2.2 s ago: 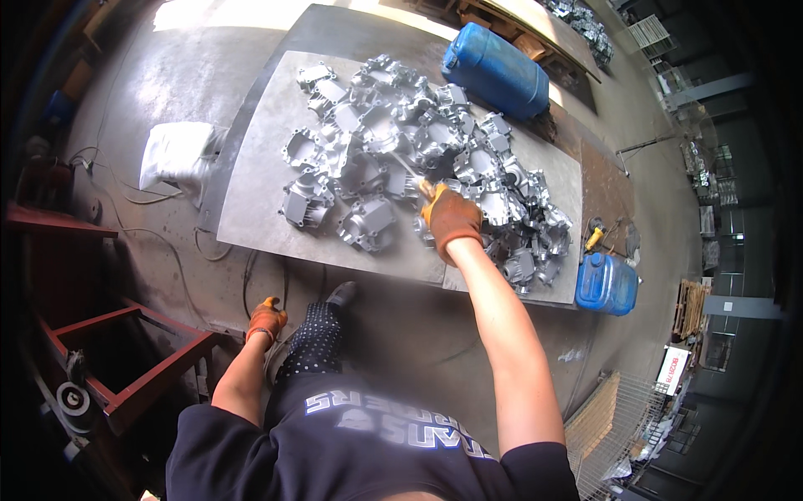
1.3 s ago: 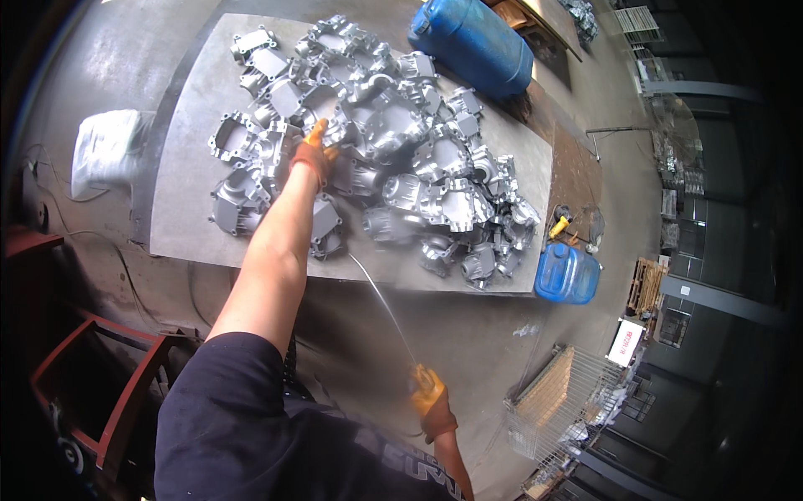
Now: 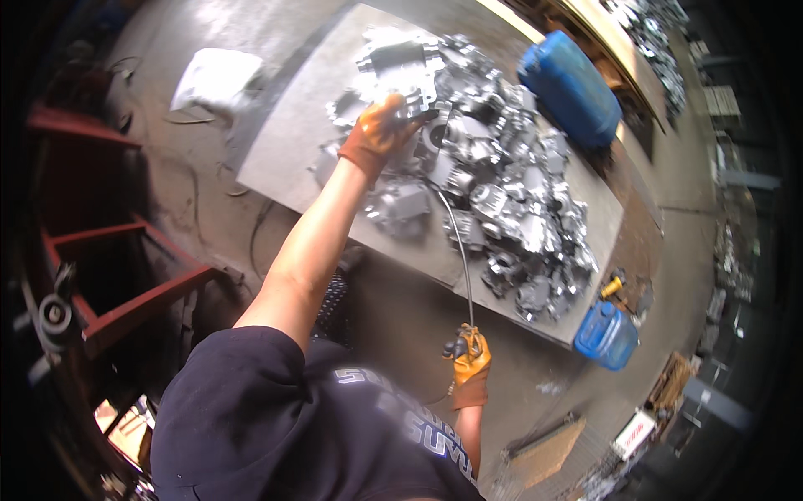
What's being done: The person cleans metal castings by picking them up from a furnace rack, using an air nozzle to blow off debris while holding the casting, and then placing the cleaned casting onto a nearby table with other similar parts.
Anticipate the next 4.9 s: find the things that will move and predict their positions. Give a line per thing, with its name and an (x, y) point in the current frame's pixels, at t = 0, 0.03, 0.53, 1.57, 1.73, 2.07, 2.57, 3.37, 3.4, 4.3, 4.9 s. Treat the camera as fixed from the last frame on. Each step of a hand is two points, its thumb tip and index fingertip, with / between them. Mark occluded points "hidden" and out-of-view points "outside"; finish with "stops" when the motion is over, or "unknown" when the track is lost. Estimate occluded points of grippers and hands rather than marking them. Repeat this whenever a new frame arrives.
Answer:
air blow gun with long metal nozzle: (469, 319) (467, 317) (440, 300) (397, 238) (417, 293) (347, 274) (262, 389) (52, 387) (51, 387) hidden hidden
pair of silver metal castings: (395, 73) (380, 69) (281, 81) (278, 144) stops
left hand: (414, 121)/(415, 108) (402, 116)/(402, 103) (298, 102)/(289, 99) (271, 268)/(267, 263) (256, 324)/(253, 320) (242, 374)/(239, 370) (139, 400)/(135, 398) (35, 334)/(34, 332) (37, 338)/(35, 336) (91, 427)/(89, 425) (90, 428)/(88, 427)
right hand: (452, 345)/(461, 333) (451, 342)/(459, 331) (436, 318)/(438, 310) (392, 259)/(407, 256) (406, 309)/(416, 307) (349, 303)/(359, 285) (261, 393)/(263, 364) (68, 400)/(58, 391) (64, 398)/(53, 389) (56, 388)/(45, 378) unknown

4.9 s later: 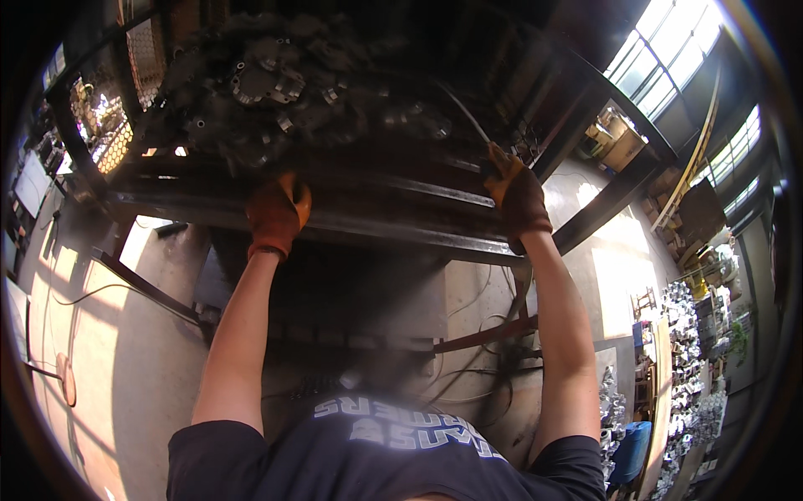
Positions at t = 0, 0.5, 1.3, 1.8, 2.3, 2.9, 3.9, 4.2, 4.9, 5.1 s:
air blow gun with long metal nozzle: (492, 148) (428, 133) (493, 182) (562, 314) (561, 262) (499, 190) (495, 222) (519, 213) (538, 288) (555, 308)
grey metal casting: (419, 121) (419, 121) (419, 121) (441, 123) (472, 120) (481, 139) (481, 139) (481, 139) (473, 124) (476, 87)
grey metal casting: (341, 103) (341, 103) (341, 103) (341, 103) (341, 103) (415, 123) (409, 114) (398, 116) (404, 116) (414, 73)
left hand: (303, 187)/(293, 177) (302, 188)/(291, 179) (340, 169)/(331, 152) (428, 128)/(425, 121) (480, 129)/(472, 118) (390, 113)/(383, 101) (396, 93)/(392, 87) (401, 107)/(389, 95) (451, 136)/(449, 116) (446, 103)/(442, 83)
right hand: (483, 177)/(488, 147) (427, 143)/(434, 137) (492, 208)/(496, 186) (555, 355)/(572, 321) (550, 305)/(558, 276) (501, 221)/(504, 197) (501, 243)/(508, 229) (524, 245)/(531, 234) (535, 315)/(539, 296) (547, 338)/(549, 321)

